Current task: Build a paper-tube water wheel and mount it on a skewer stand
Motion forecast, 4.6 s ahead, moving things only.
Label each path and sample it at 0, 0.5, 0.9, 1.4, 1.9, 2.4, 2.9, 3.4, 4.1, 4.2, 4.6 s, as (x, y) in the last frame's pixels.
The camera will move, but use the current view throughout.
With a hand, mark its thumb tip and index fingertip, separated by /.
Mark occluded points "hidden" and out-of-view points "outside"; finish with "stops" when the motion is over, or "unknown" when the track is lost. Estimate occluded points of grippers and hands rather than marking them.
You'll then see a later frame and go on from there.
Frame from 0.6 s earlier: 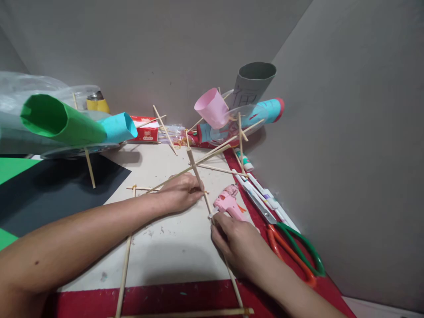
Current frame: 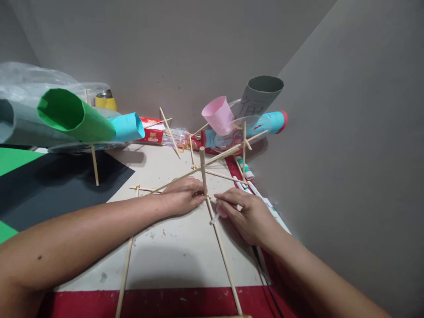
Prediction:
left hand: (205, 197)/(210, 199) (204, 197)/(208, 199) (204, 197)/(208, 200) (204, 198)/(206, 203) (205, 195)/(207, 197) (205, 194)/(205, 200) (208, 193)/(212, 197) (210, 198)/(209, 200) (216, 201)/(221, 206) (216, 200)/(220, 204) (210, 198)/(210, 200)
right hand: (221, 201)/(214, 206) (214, 200)/(208, 207) (213, 199)/(208, 204) (213, 208)/(216, 215) (214, 204)/(218, 214) (214, 204)/(219, 215) (222, 193)/(218, 193) (215, 198)/(217, 210) (215, 200)/(217, 213) (216, 198)/(217, 213) (219, 199)/(210, 192)

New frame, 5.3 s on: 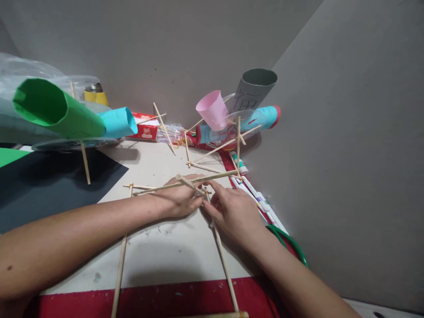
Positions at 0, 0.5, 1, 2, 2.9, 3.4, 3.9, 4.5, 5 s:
left hand: (199, 198)/(207, 192) (200, 199)/(202, 191) (203, 202)/(202, 198) (207, 201)/(203, 205) (211, 199)/(207, 201) (208, 203)/(205, 203) (211, 204)/(209, 206) (211, 205)/(207, 209) (207, 202)/(204, 203)
right hand: (204, 199)/(205, 183) (205, 204)/(199, 192) (211, 204)/(218, 208) (217, 201)/(221, 214) (213, 205)/(208, 198) (210, 202)/(212, 206) (218, 206)/(211, 208) (221, 206)/(219, 215) (222, 200)/(212, 195)

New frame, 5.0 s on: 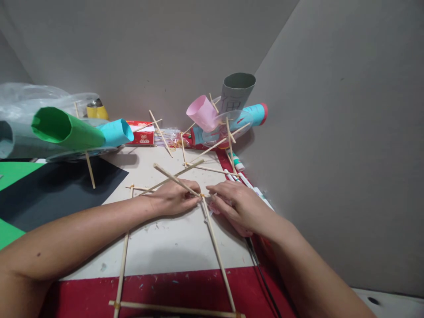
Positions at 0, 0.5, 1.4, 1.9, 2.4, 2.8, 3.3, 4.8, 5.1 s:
pink hot glue gun: (219, 208) (219, 208) (219, 208) (234, 210) (254, 226) (222, 230) (215, 228) (236, 229) (179, 217)
wooden skewer stand with square base: (172, 232) (172, 234) (171, 249) (170, 251) (170, 251) (170, 251) (170, 245) (164, 252) (167, 250)
left hand: (199, 199)/(198, 200) (193, 203)/(197, 197) (151, 251)/(161, 227) (147, 239)/(148, 240) (147, 250)/(157, 251) (160, 253)/(165, 255) (177, 271)/(177, 270) (135, 225)/(133, 232) (132, 214)/(123, 220)
right hand: (213, 196)/(205, 193) (210, 200)/(204, 199) (227, 218)/(232, 215) (237, 216)/(243, 213) (248, 237)/(243, 232) (226, 239)/(223, 242) (218, 237)/(217, 237) (227, 246)/(210, 219) (180, 229)/(180, 234)

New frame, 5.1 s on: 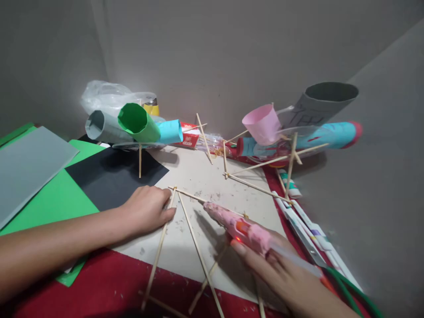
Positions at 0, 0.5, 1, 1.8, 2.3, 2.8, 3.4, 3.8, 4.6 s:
pink hot glue gun: (240, 229) (212, 200) (210, 200) (208, 199) (210, 204) (294, 244) (288, 251) stops
left hand: (171, 208)/(162, 210) (170, 208)/(169, 209) stops
right hand: (231, 241)/(225, 245) (203, 206)/(208, 229) (200, 203)/(208, 230) (200, 205)/(211, 232) (201, 208)/(217, 239) (283, 251)/(280, 243) (221, 254)/(201, 242) (201, 253)/(198, 249) (209, 224)/(197, 227)

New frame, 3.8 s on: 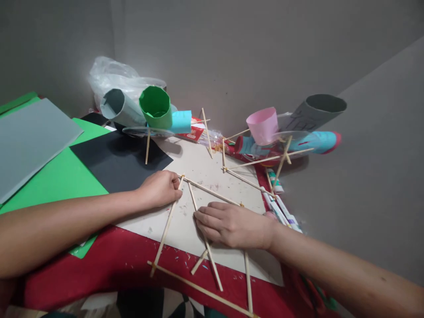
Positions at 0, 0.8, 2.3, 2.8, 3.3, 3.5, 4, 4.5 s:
wooden skewer stand with square base: (206, 236) (211, 233) (213, 225) (213, 229) (212, 235) (211, 236) (210, 233) (208, 232)
left hand: (177, 194)/(176, 194) (179, 195)/(177, 194) (186, 180)/(182, 177) (189, 182)/(185, 178) (188, 185)/(185, 182) (186, 187)/(184, 182) (183, 185)/(182, 186) (181, 184)/(181, 184)
right hand: (204, 232)/(201, 229) (216, 206)/(205, 209) (222, 180)/(214, 178) (224, 181)/(217, 178) (226, 186)/(218, 180) (227, 187)/(217, 181) (232, 185)/(216, 179) (259, 226)/(252, 222)

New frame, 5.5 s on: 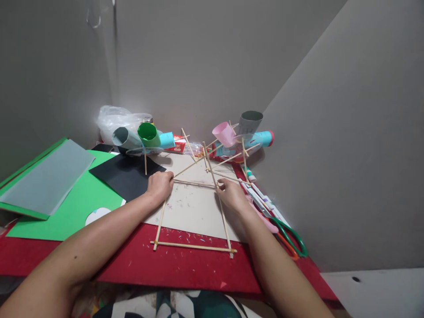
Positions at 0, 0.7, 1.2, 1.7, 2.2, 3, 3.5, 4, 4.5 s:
left hand: (170, 180)/(172, 181) (173, 175)/(175, 176) (173, 174)/(176, 175) (172, 174)/(175, 172) (171, 174)/(175, 176) (169, 172)/(173, 172) (168, 172)/(173, 169) (168, 171)/(171, 170) (170, 168)/(173, 168)

